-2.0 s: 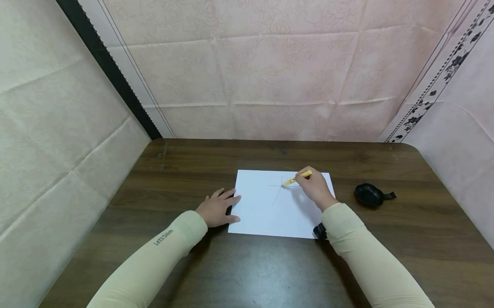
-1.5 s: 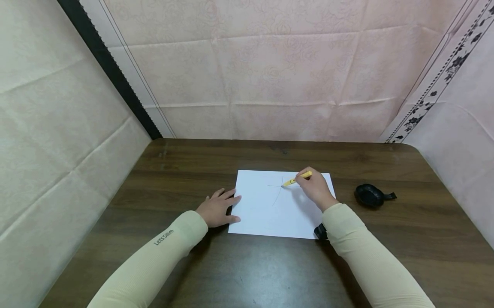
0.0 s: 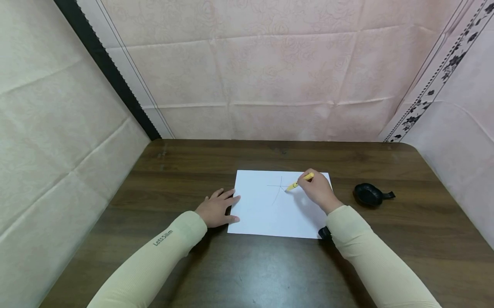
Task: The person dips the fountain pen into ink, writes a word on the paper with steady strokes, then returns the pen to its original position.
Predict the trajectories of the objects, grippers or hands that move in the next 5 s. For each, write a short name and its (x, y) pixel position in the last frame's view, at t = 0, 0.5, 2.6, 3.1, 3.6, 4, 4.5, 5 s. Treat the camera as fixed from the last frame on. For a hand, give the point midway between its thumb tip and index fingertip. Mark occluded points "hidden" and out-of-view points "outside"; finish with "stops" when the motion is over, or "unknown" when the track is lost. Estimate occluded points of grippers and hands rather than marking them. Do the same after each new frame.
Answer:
yellow fountain pen: (299, 182) (302, 184) (316, 190) (317, 191) (318, 191) (319, 190) (323, 187) (327, 185)
right hand: (298, 181) (300, 183) (313, 189) (315, 190) (316, 190) (317, 189) (320, 187) (325, 186)

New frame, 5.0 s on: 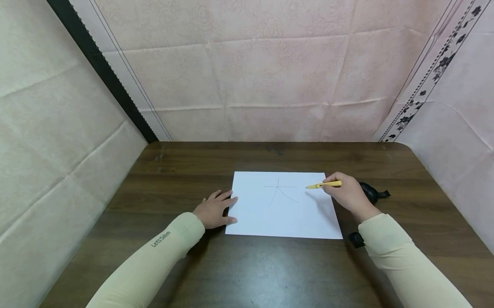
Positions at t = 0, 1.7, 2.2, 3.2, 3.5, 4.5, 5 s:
yellow fountain pen: (323, 185) (359, 177) (369, 178) (385, 184) (389, 186) (394, 195) (393, 196)
right hand: (322, 186) (358, 177) (368, 178) (385, 186) (389, 189) (394, 198) (393, 200)

